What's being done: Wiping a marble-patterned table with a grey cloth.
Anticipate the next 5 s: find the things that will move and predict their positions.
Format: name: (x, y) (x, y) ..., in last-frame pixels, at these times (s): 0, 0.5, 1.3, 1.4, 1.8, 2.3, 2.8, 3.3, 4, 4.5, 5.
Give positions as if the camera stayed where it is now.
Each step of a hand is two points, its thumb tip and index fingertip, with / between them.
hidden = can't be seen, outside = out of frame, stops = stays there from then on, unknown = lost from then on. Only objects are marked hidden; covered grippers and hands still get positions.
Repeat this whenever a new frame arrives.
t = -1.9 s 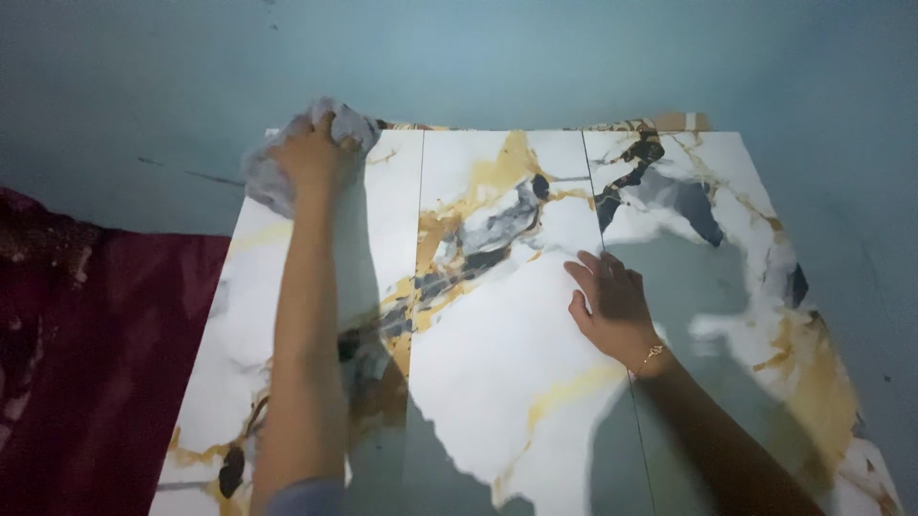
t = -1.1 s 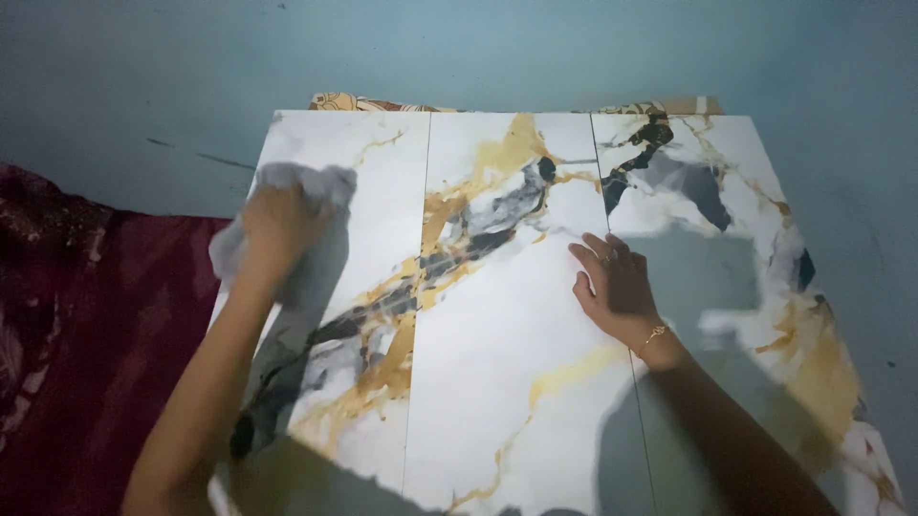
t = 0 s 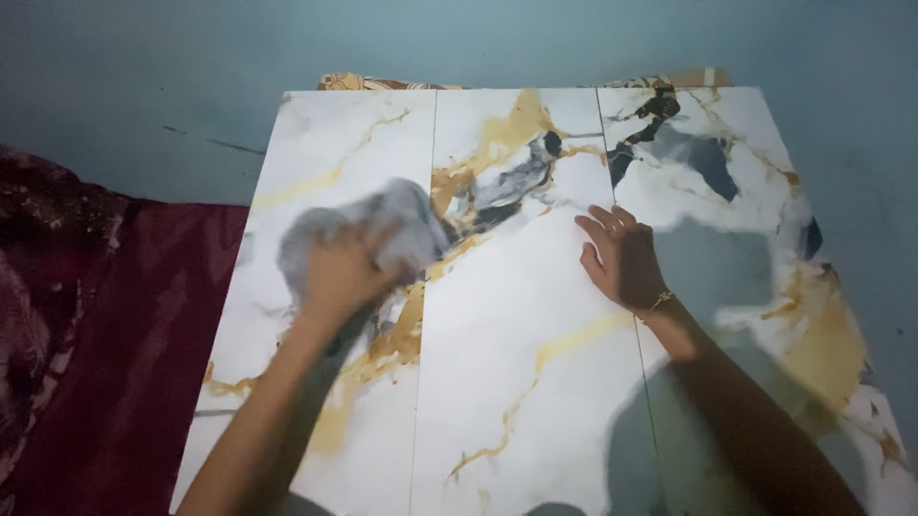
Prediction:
grey cloth: (364, 244) (302, 300) (395, 331) (369, 343) (322, 217) (423, 262) (328, 235) (395, 160) (316, 199) (378, 122) (424, 206)
left hand: (406, 269)/(396, 221) (342, 333)/(335, 279) (430, 389)/(442, 335) (400, 404)/(416, 347) (363, 227)/(340, 188) (460, 297)/(457, 250) (368, 249)/(352, 209) (441, 179)/(428, 136) (355, 210)/(336, 170) (420, 119)/(407, 88) (463, 237)/(463, 192)

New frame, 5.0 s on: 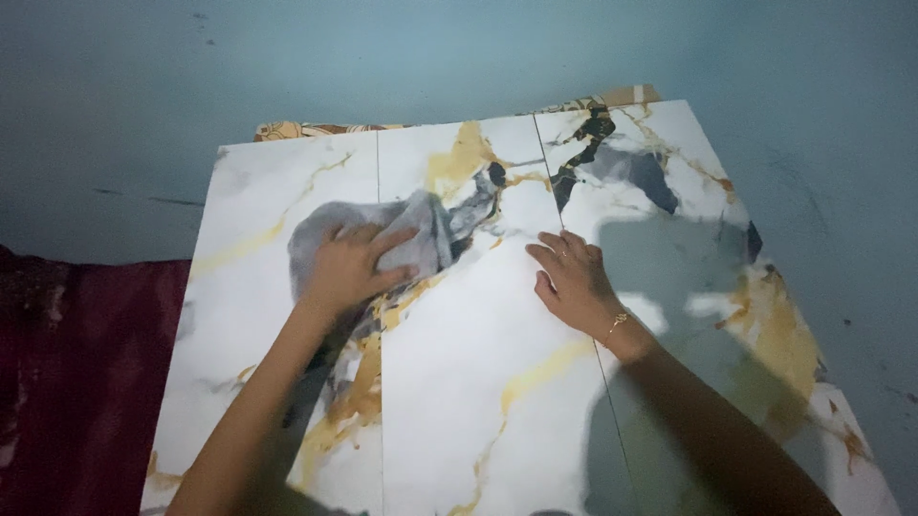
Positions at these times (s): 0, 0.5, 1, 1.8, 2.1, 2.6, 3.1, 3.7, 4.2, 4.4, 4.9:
grey cloth: (373, 247) (318, 203) (370, 162) (366, 286) (377, 222) (424, 327) (376, 251) (439, 341) (365, 309) (420, 286) (431, 443)
left hand: (416, 273)/(411, 228) (364, 209)/(345, 177) (418, 162)/(403, 129) (402, 324)/(403, 274) (422, 237)/(409, 199) (462, 381)/(471, 327) (425, 267)/(413, 224) (480, 400)/(495, 347) (408, 324)/(395, 277) (464, 309)/(457, 268) (473, 515)/(493, 461)

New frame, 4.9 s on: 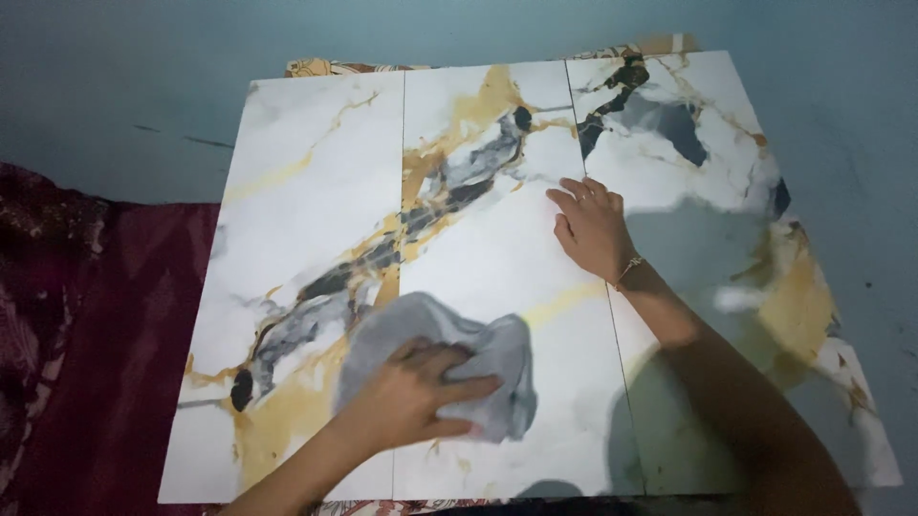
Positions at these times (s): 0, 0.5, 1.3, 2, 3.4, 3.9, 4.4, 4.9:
grey cloth: (439, 367) (386, 282) (373, 345) (321, 350) (301, 185) (298, 240) (323, 140) (311, 215)
left hand: (474, 433)/(496, 387) (430, 300)/(424, 261) (424, 380)/(423, 329) (360, 393)/(365, 333) (350, 185)/(329, 148) (349, 275)/(336, 223) (373, 139)/(354, 108) (358, 237)/(354, 190)

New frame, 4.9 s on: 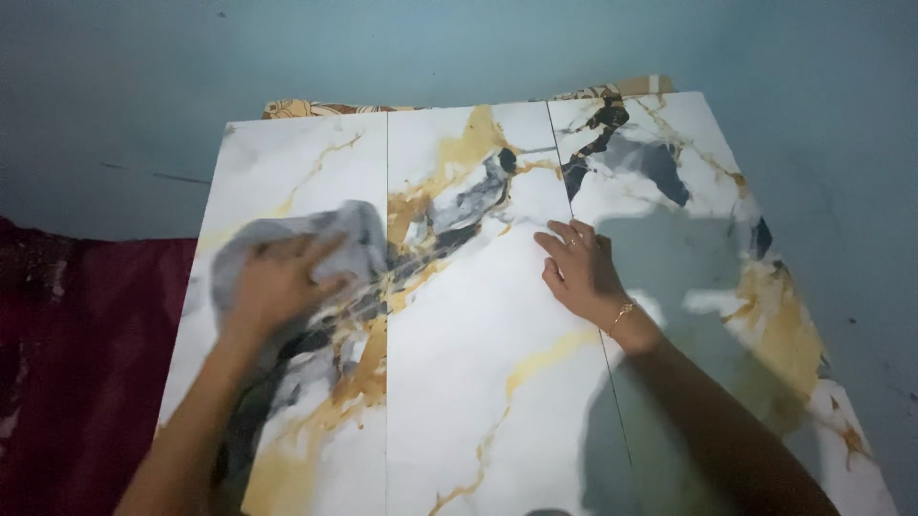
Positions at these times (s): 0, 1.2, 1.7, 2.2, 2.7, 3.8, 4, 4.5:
grey cloth: (298, 261) (459, 181) (460, 179) (530, 126) (505, 162) (518, 263) (635, 238) (560, 296)
left hand: (348, 282)/(343, 233) (461, 249)/(459, 204) (379, 242)/(360, 213) (382, 244)/(363, 216) (381, 244)/(363, 214) (368, 236)/(363, 211) stops
right hand: (551, 264)/(540, 239) (544, 260)/(536, 232) (420, 213)/(416, 165) (478, 127)/(503, 87) (468, 187)/(465, 146) (487, 301)/(466, 257) (603, 253)/(595, 236) (522, 327)/(522, 271)

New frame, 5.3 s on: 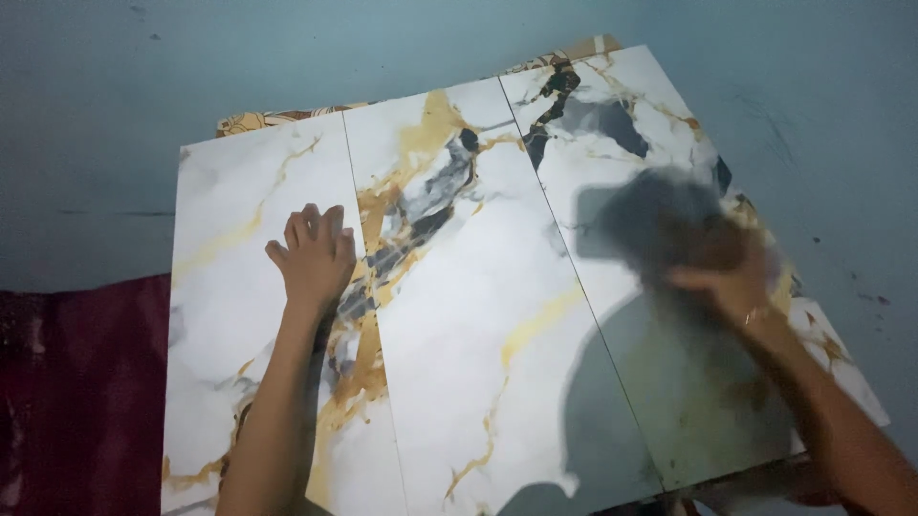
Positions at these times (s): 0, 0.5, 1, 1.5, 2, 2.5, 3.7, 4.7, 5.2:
grey cloth: (680, 232) (594, 171) (658, 194) (618, 83) (576, 131) (610, 82) (592, 238) (662, 276) (651, 231)
right hand: (670, 276)/(721, 221) (566, 194)/(563, 154) (628, 213)/(631, 181) (579, 99)/(601, 42) (555, 162)/(555, 112) (587, 95)/(597, 46) (575, 274)/(557, 224) (634, 314)/(624, 265) (615, 248)/(625, 205)

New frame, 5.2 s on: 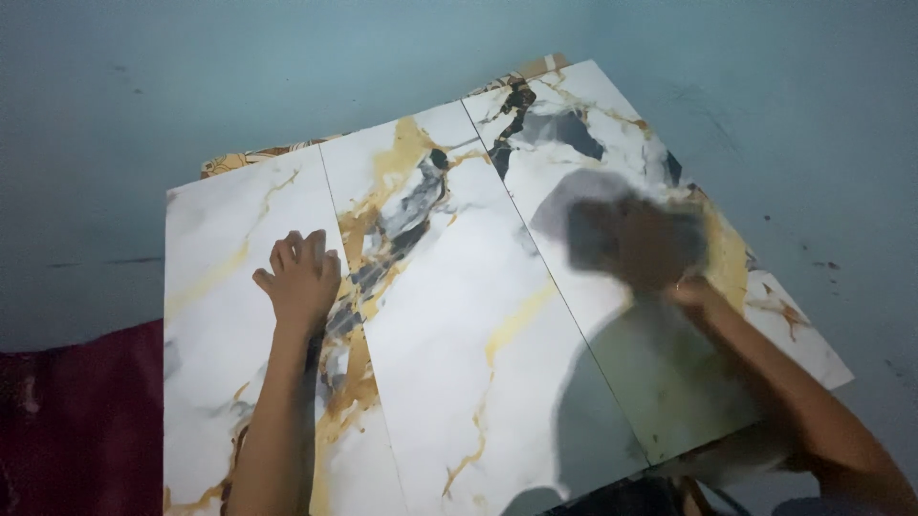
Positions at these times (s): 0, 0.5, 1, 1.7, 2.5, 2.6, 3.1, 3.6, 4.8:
grey cloth: (617, 229) (691, 233) (635, 266) (647, 216) (687, 229) (661, 234) (658, 319) (593, 267) (657, 363)
right hand: (585, 249)/(590, 207) (678, 253)/(697, 232) (626, 306)/(609, 268) (617, 236)/(622, 189) (664, 256)/(682, 195) (630, 263)/(631, 216) (644, 344)/(644, 307) (583, 300)/(565, 277) (635, 415)/(602, 332)

